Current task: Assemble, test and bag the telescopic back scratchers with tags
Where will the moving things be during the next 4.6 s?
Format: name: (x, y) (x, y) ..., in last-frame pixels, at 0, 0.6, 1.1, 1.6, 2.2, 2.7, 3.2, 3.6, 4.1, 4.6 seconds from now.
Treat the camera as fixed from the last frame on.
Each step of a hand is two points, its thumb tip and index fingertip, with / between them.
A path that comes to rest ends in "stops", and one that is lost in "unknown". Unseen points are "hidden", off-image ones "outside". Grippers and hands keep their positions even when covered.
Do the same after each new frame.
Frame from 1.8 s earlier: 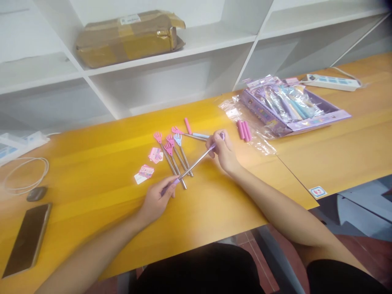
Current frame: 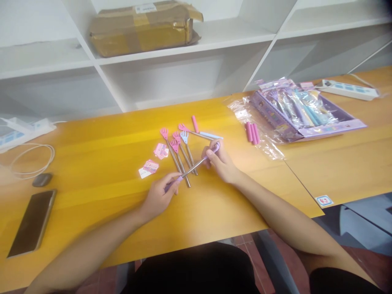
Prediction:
purple telescopic back scratcher: (193, 168) (191, 170) (190, 172) (189, 173) (188, 176) (188, 178) (187, 173) (156, 133) (146, 133) (155, 146)
left hand: (179, 182)/(182, 177) (179, 182)/(182, 178) (179, 183)/(183, 179) (179, 184)/(183, 181) (180, 185)/(184, 182) (181, 186)/(184, 183) (179, 180)/(181, 180) (144, 142)/(145, 140) (132, 143)/(134, 142) (146, 154)/(148, 148)
right hand: (208, 150)/(212, 152) (205, 154)/(210, 156) (200, 159)/(207, 159) (196, 164)/(205, 163) (193, 167)/(202, 167) (193, 171)/(202, 170) (197, 165)/(200, 159) (195, 128)/(193, 124) (191, 130)/(184, 114) (183, 135)/(181, 141)

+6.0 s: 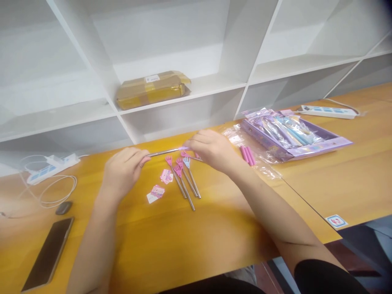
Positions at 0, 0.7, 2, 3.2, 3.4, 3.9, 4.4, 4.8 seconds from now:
purple telescopic back scratcher: (163, 153) (174, 134) (169, 126) (173, 125) (173, 126) (167, 135) (161, 157) (159, 159)
left hand: (148, 158)/(150, 157) (101, 150)/(99, 150) (91, 145)/(83, 150) (89, 147)/(81, 151) (92, 147)/(85, 149) (119, 147)/(115, 148) (159, 159)/(157, 160) (162, 160)/(162, 160)
right hand: (189, 146)/(185, 150) (255, 117)/(246, 117) (257, 109)/(252, 108) (271, 104)/(264, 103) (267, 105)/(260, 105) (218, 121)/(215, 122) (190, 150)/(181, 154) (176, 160)/(175, 161)

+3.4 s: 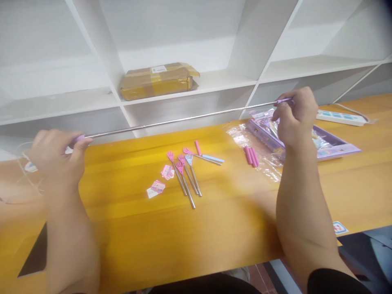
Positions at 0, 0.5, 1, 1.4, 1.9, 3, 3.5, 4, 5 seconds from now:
purple telescopic back scratcher: (179, 119) (172, 128) (165, 151) (163, 154) (157, 155) (159, 154) (161, 152) (163, 133) (179, 123)
left hand: (93, 136)/(85, 138) (121, 138)/(117, 139) (163, 153)/(160, 154) (166, 154)/(165, 154) (159, 156)/(174, 154) (153, 156)/(179, 153) (152, 154)/(176, 149) (117, 140)/(132, 134) (105, 138)/(108, 137)
right hand: (279, 104)/(272, 103) (227, 117)/(223, 118) (196, 146)/(186, 149) (180, 155)/(178, 156) (179, 160)/(176, 159) (182, 157)/(184, 158) (183, 154)/(186, 155) (212, 128)/(210, 130) (269, 109)/(266, 111)

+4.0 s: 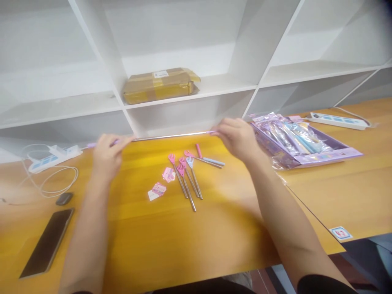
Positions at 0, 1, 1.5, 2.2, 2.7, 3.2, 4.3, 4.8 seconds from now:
purple telescopic back scratcher: (165, 136) (181, 126) (170, 130) (175, 126) (180, 122) (179, 125) (162, 158) (162, 157)
left hand: (120, 143)/(135, 137) (109, 141)/(111, 140) (98, 140)/(101, 140) (97, 140)/(99, 139) (92, 141)/(94, 139) (103, 140)/(103, 140) (163, 161)/(177, 157) (158, 161)/(178, 158)
right hand: (213, 132)/(211, 134) (269, 113)/(266, 115) (262, 117)/(259, 120) (270, 112)/(264, 111) (281, 105)/(275, 100) (266, 105)/(261, 106) (185, 160)/(180, 160) (185, 161)/(179, 161)

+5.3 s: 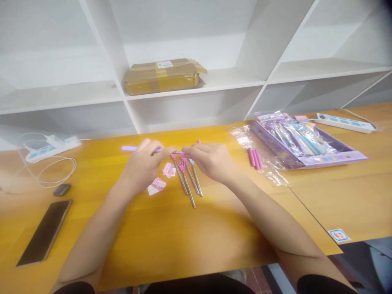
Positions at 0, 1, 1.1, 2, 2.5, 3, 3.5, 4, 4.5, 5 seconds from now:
purple telescopic back scratcher: (162, 150) (178, 120) (177, 120) (178, 119) (176, 121) (170, 139) (169, 161) (185, 170) (198, 177) (201, 179)
clear plastic bag: hidden hidden hidden hidden hidden hidden hidden hidden (270, 164) (267, 151)
left hand: (157, 152)/(177, 150) (98, 132)/(101, 131) (96, 132)/(101, 130) (93, 133)/(93, 128) (92, 133)/(90, 131) (143, 145)/(147, 150) (171, 164)/(172, 165) (187, 178)/(181, 183) (193, 183)/(184, 188) (194, 187)/(186, 191)
right hand: (190, 153)/(181, 154) (273, 110)/(268, 111) (272, 111)/(268, 111) (273, 111)/(267, 109) (271, 111)/(264, 111) (222, 134)/(210, 135) (188, 159)/(187, 162) (233, 144)/(231, 137) (263, 166)/(277, 164) unknown

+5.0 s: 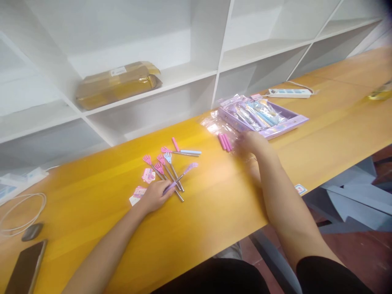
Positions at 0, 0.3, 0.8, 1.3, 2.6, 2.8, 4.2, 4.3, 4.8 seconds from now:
purple telescopic back scratcher: (180, 178) (180, 180) (157, 176) (143, 173) (213, 150) (187, 177) (190, 178) (190, 179) (191, 175)
clear plastic bag: (233, 135) (229, 129) (170, 151) (152, 160) (140, 162) (82, 175) (142, 178) (143, 178) (146, 176)
left hand: (174, 187)/(168, 193) (174, 188)/(169, 193) (156, 180)/(170, 177) (161, 184)/(169, 184) (144, 174)/(145, 172) (135, 172)/(130, 170) (164, 177)/(161, 174) (165, 178)/(163, 174) (161, 176)/(162, 178)

